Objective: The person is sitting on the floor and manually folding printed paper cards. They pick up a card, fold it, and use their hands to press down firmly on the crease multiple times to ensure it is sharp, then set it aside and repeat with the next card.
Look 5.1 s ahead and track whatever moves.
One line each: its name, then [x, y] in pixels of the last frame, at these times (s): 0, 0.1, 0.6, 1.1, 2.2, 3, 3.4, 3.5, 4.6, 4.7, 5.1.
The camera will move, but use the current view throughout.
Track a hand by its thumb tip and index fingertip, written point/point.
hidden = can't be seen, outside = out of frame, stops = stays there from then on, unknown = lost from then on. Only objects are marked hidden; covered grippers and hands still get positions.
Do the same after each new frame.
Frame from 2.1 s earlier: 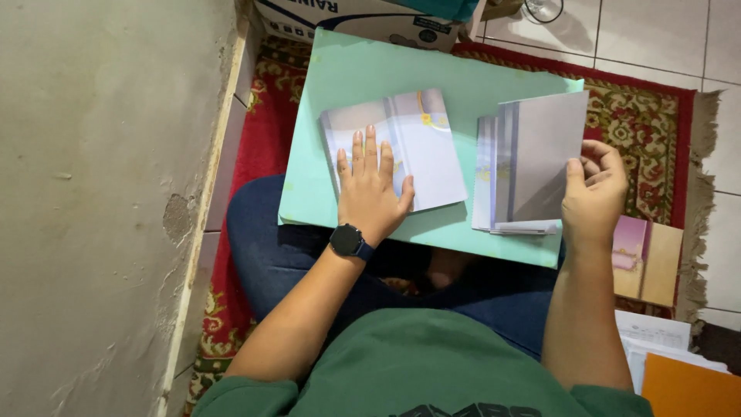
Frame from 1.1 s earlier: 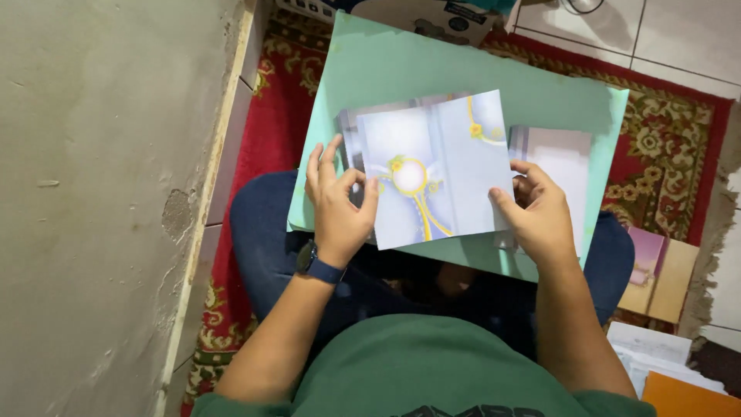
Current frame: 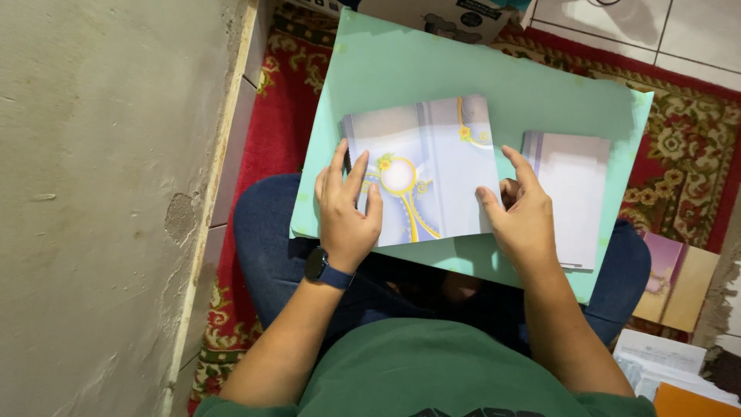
lavender card with gold ornament: [421, 171] [422, 171] [419, 165] [412, 171] [424, 183] [418, 173] [418, 185] [419, 183] [429, 185] [430, 187] [432, 180]
left hand: [374, 185]/[367, 153] [375, 186]/[368, 153] [378, 188]/[377, 153] [380, 193]/[386, 151] [410, 195]/[409, 157] [416, 182]/[410, 138] [409, 183]/[402, 139] [409, 183]/[401, 139] [424, 190]/[416, 146] [437, 193]/[427, 148] [446, 122]/[439, 80]
right hand: [485, 191]/[504, 153] [485, 190]/[505, 153] [417, 226]/[425, 174] [409, 168]/[415, 118] [444, 165]/[452, 122] [420, 168]/[412, 125] [421, 178]/[418, 131] [426, 195]/[423, 149] [457, 168]/[470, 126] stops

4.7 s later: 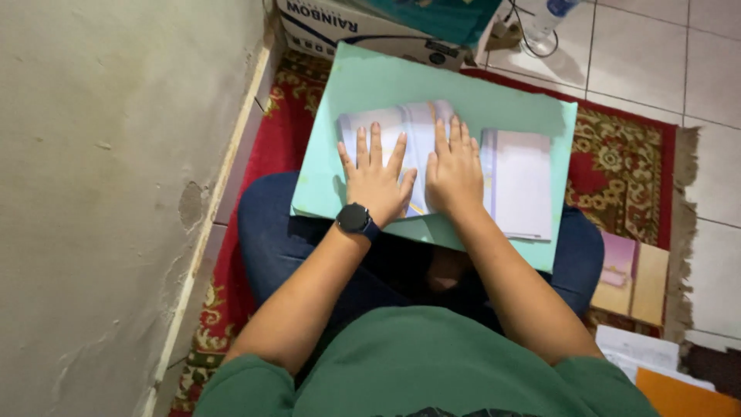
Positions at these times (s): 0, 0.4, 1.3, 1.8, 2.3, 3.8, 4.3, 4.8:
lavender card with gold ornament: [516, 183] [516, 183] [516, 183] [516, 183] [513, 180] [400, 161] stops
left hand: [414, 170]/[404, 134] [419, 120]/[412, 88] [392, 122]/[381, 116] [391, 120]/[386, 112] [418, 167]/[421, 148] [363, 182]/[334, 141] [383, 189]/[355, 147] [382, 185]/[351, 142]
right hand: [432, 155]/[439, 122] [430, 153]/[437, 118] [434, 221]/[457, 161] [431, 222]/[453, 164] [491, 208]/[547, 170] [452, 182]/[462, 194] [452, 180]/[458, 188] [452, 179]/[457, 183]

